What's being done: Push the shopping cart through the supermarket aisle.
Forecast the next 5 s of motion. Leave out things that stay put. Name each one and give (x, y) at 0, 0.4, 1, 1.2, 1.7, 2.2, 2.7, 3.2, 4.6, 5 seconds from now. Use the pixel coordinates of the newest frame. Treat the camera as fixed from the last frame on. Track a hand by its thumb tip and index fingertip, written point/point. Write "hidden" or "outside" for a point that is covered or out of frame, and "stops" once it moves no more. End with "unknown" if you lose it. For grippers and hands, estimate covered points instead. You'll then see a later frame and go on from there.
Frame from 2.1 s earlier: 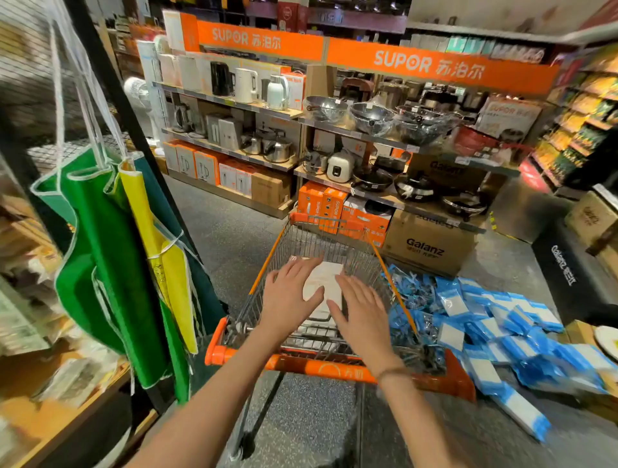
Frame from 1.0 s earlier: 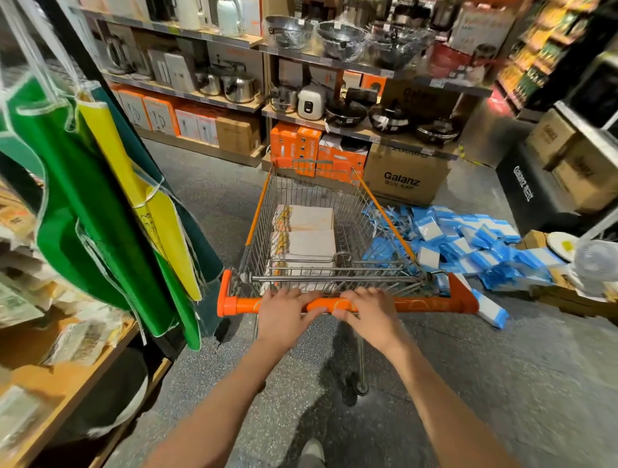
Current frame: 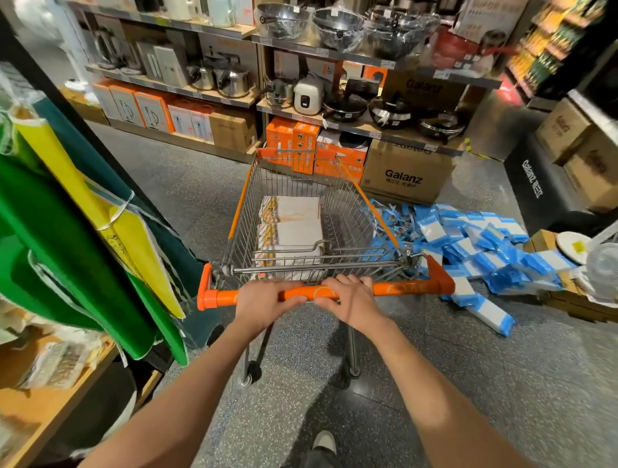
orange-handled wire shopping cart: (311, 236) (320, 211) (326, 186) (323, 179) (302, 153) (289, 128) (280, 113) (271, 99) (238, 72) (225, 63)
left hand: (308, 296)/(303, 277) (322, 261)/(312, 247) (332, 230)/(319, 224) (331, 223)/(318, 215) (319, 188)/(309, 183) (303, 153)/(293, 154) (295, 136)/(286, 138) (293, 117)/(282, 120) (257, 91)/(249, 91) (244, 74)/(236, 80)
right hand: (314, 296)/(319, 288) (329, 263)/(336, 257) (338, 234)/(339, 229) (337, 224)/(338, 218) (325, 188)/(326, 187) (307, 159)/(310, 160) (300, 142)/(301, 144) (294, 124)/(293, 125) (260, 91)/(258, 93) (245, 81)/(244, 84)

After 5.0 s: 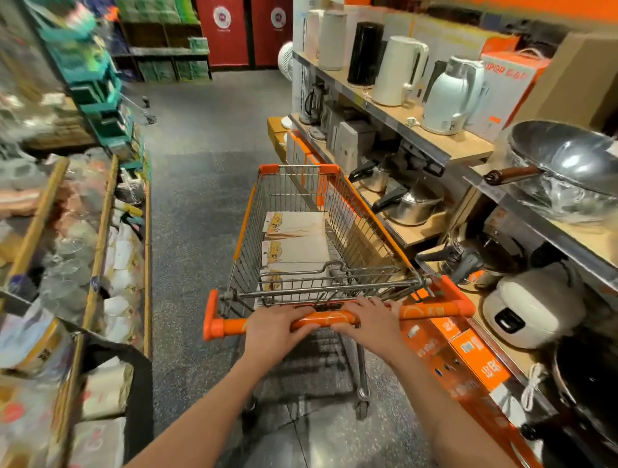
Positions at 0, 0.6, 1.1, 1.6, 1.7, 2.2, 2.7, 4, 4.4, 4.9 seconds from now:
orange-handled wire shopping cart: (317, 256) (312, 220) (309, 200) (304, 185) (303, 182) (295, 167) (287, 153) (270, 124) stops
left hand: (321, 324)/(313, 303) (325, 243)/(316, 236) (330, 202)/(322, 202) (322, 177)/(314, 179) (319, 173)/(312, 175) (302, 154)/(297, 152) (291, 136)/(288, 135) (268, 96)/(267, 101) (266, 93)/(264, 98) (268, 94)/(267, 95)
right hand: (331, 319)/(338, 307) (331, 246)/(337, 240) (334, 208)/(337, 208) (326, 185)/(328, 186) (323, 181)/(327, 181) (308, 156)/(313, 157) (296, 130)/(301, 140) (273, 93)/(279, 107) (269, 90)/(276, 102) (270, 88)/(275, 98)

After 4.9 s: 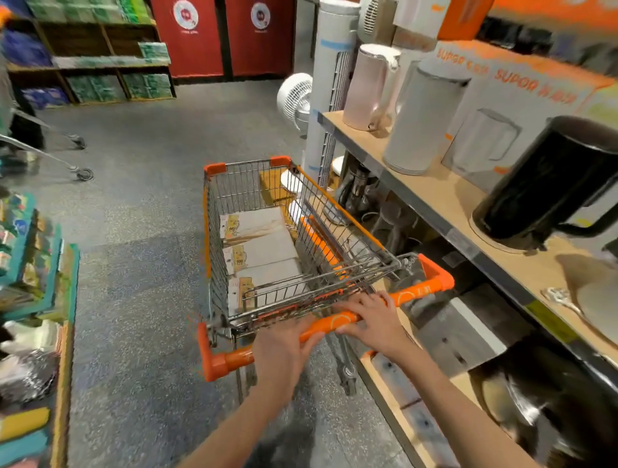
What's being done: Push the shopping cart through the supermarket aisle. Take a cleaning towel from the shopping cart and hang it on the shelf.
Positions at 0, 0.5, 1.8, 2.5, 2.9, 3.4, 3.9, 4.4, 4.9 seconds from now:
orange-handled wire shopping cart: (285, 259) (287, 270) (295, 269) (292, 270) (299, 275) (293, 298) stops
left hand: (327, 334)/(318, 315) (320, 346)/(320, 310) (279, 306)/(301, 296) (263, 305)/(285, 284) (258, 303)/(279, 287) (269, 255)/(287, 249) (265, 241)/(279, 234) (261, 231)/(273, 225) (258, 232)/(269, 220)
right hand: (336, 326)/(332, 306) (333, 313)/(337, 296) (299, 322)/(334, 303) (287, 365)/(335, 346) (312, 374)/(358, 353) (294, 298)/(315, 290) (275, 256)/(293, 255) (266, 244)/(280, 249) (256, 233)/(269, 240)

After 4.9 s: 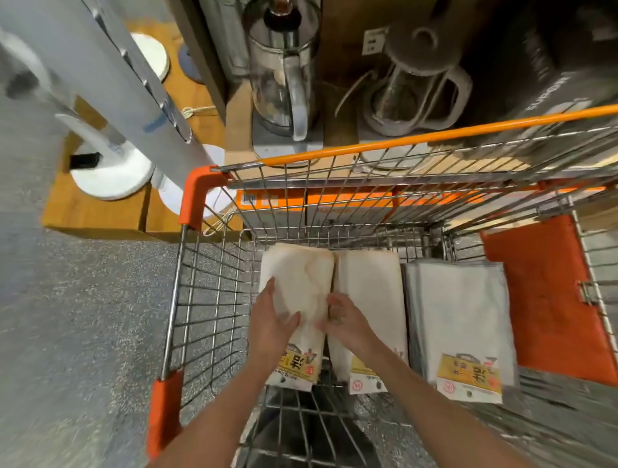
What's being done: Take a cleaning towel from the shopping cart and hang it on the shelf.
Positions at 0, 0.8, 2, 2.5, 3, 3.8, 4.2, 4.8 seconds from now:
stack of white cleaning towel packs: (295, 311) (294, 311) (293, 308) (292, 312) (291, 310) (429, 304) outside hidden
left hand: (300, 314)/(272, 280) (295, 320)/(259, 290) (297, 317)/(259, 281) (296, 320)/(251, 285) (295, 319)/(242, 274) (434, 299)/(312, 203) outside/(587, 96) unknown
right hand: (312, 325)/(324, 298) (300, 328)/(320, 302) (299, 329)/(325, 299) (294, 332)/(315, 304) (301, 329)/(324, 294) (471, 330)/(473, 259) outside unknown

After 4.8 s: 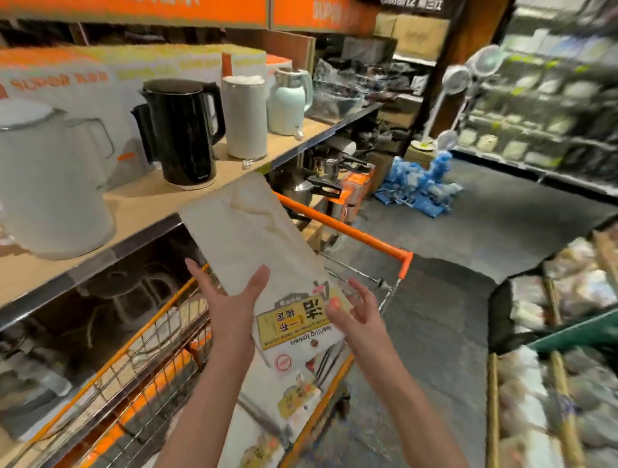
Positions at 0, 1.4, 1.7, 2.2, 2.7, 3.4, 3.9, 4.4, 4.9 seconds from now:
stack of white cleaning towel packs: (266, 270) outside hidden hidden hidden hidden hidden hidden hidden

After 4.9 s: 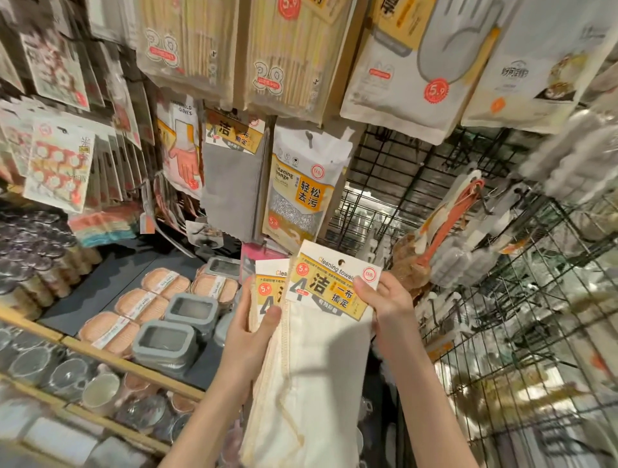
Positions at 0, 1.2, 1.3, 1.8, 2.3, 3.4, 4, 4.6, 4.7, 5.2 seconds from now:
stack of white cleaning towel packs: (266, 352) (246, 336) (242, 336) (227, 351) (247, 352) (285, 335) (264, 326) (255, 320) (253, 324) (245, 324)
white cleaning towel pack with loose thread: (319, 357) (303, 337) (304, 334) (311, 304) (316, 295) (329, 261) (327, 241) stops
white cleaning towel pack: hidden (250, 336) (246, 336) (229, 352) (249, 353) (286, 335) (297, 335) (301, 329) (306, 326) (316, 323)
left hand: (280, 306)/(258, 272) (249, 290)/(223, 262) (241, 293)/(216, 264) (220, 310)/(197, 281) (239, 313)/(217, 285) (275, 291)/(258, 264) (274, 283)/(263, 259) (249, 278)/(246, 257) (240, 276)/(238, 256) (220, 277)/(219, 256)
right hand: (353, 281)/(353, 270) (344, 278)/(343, 274) (340, 276)/(339, 272) (335, 268)/(333, 264) (338, 268)/(336, 261) (335, 251)/(332, 244) (320, 279)/(330, 265) (332, 275)/(337, 260) (336, 276)/(341, 260) (343, 275)/(341, 261)

